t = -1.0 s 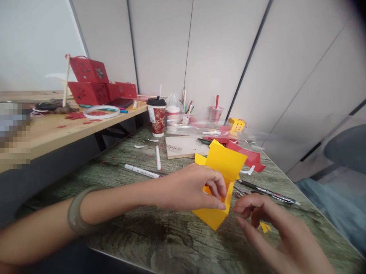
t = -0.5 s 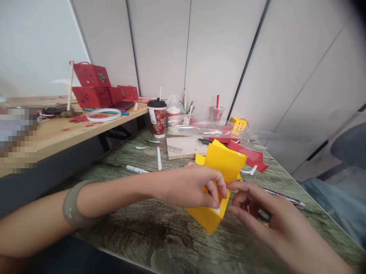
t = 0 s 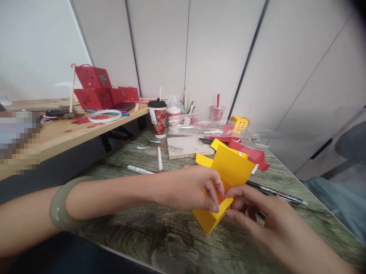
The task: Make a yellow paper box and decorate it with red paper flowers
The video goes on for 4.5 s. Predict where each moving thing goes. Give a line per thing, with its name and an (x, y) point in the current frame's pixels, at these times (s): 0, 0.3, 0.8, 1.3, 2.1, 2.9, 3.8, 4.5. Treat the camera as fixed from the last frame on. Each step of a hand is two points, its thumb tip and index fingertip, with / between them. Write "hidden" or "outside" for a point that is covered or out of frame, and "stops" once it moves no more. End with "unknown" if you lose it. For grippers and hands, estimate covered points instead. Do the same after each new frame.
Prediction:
yellow paper box: (218, 198) (218, 198) (217, 195) (216, 184) (204, 195) (204, 197) (202, 199) (201, 201)
white tape backing strip: (214, 209) (213, 209) (212, 209) (214, 201) hidden (209, 207) (206, 208) (202, 205)
left hand: (219, 213)/(222, 201) (218, 215)/(221, 207) (214, 203)/(219, 203) (213, 210)/(215, 199) (214, 201)/(214, 207) (212, 207)/(217, 193) (208, 209)/(216, 198) (215, 208)/(215, 195)
right hand: (229, 211)/(223, 210) (228, 211)/(222, 210) (229, 209)/(220, 202) (235, 203)/(231, 169) (223, 217)/(224, 227) (225, 210)/(215, 214) (219, 208)/(219, 215) (232, 216)/(218, 217)

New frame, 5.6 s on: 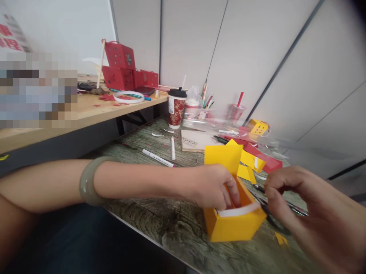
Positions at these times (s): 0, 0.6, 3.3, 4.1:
yellow paper box: (233, 210) (233, 209) (239, 215) (228, 203)
white tape backing strip: (239, 211) (246, 218) hidden hidden
white tape backing strip: hidden hidden (220, 205) (227, 218)
left hand: (221, 209)/(239, 212) (251, 210)/(263, 212) (218, 203)/(232, 210) (227, 213)/(229, 219)
right hand: (268, 190)/(268, 192) (267, 220)/(261, 208) (281, 203)/(277, 195) (239, 230)/(241, 220)

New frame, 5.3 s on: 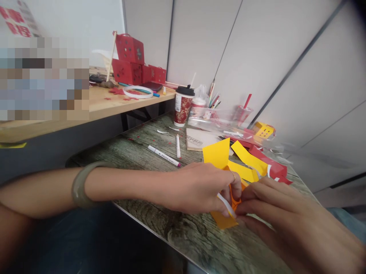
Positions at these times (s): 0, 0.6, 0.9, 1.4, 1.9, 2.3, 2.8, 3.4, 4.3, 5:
yellow paper box: (224, 198) (225, 198) (225, 198) (225, 197) (226, 199) (233, 208) (242, 213) (236, 204) (242, 207) (245, 205)
white tape backing strip: (226, 203) (227, 205) (226, 204) (228, 204) (229, 205) (237, 198) (302, 186) (306, 202) (304, 197) (304, 197)
left hand: (229, 213)/(236, 202) (230, 213)/(233, 201) (228, 213)/(232, 202) (231, 210)/(235, 196) (226, 207)/(238, 197) (238, 220)/(241, 194) (226, 219)/(234, 196) (236, 228)/(230, 216) (246, 246)/(241, 237) (237, 226)/(249, 216)
right hand: (240, 213)/(236, 218) (242, 212)/(228, 217) (239, 208)/(231, 219) (256, 218)/(234, 211) unknown

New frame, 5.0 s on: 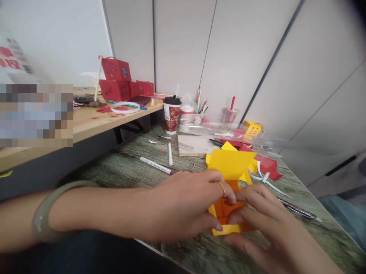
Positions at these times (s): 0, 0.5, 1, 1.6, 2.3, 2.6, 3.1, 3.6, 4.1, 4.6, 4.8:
yellow paper box: (229, 204) (226, 202) (218, 197) (221, 201) stops
left hand: (221, 225)/(232, 214) (212, 196)/(207, 186) (217, 223)/(206, 166) (219, 228)/(205, 167) (212, 227)/(208, 169) (213, 228)/(208, 172) (213, 229)/(207, 176) (214, 228)/(212, 179) (214, 227)/(215, 184) (215, 231)/(217, 192) (215, 230)/(221, 193)
right hand: (228, 232)/(231, 229) (228, 224)/(231, 221) (242, 220)/(234, 200) (243, 196)/(233, 187) (265, 176)/(256, 166) (257, 176)/(247, 161) (251, 204)/(240, 192) (246, 204)/(238, 190) (241, 210)/(231, 192) (237, 215)/(235, 207) (236, 217)/(234, 205)

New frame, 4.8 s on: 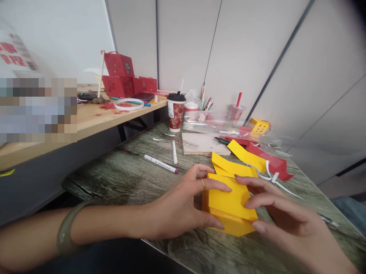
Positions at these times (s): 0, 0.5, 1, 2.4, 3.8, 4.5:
yellow paper box: (230, 205) (229, 204) (229, 205) (231, 212) (228, 213) (232, 211)
left hand: (225, 234)/(232, 194) (223, 231)/(233, 192) (222, 228)/(233, 193) (228, 238)/(219, 164) (227, 235)/(216, 166) (225, 244)/(222, 165)
right hand: (248, 220)/(245, 208) (253, 222)/(250, 209) (252, 224)/(251, 218) (253, 240)/(242, 196) (240, 196)/(225, 188) (249, 159)/(240, 157)

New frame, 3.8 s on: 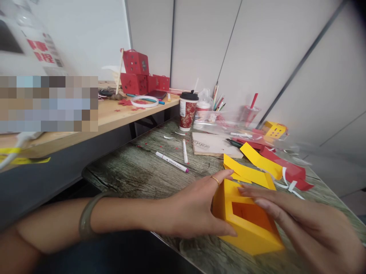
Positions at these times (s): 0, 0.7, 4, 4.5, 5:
left hand: (246, 242)/(232, 169) (244, 252)/(239, 169) (233, 232)/(249, 213) (233, 229)/(241, 212) (209, 205)/(232, 185)
right hand: (260, 203)/(242, 193) (272, 165)/(258, 162) unknown

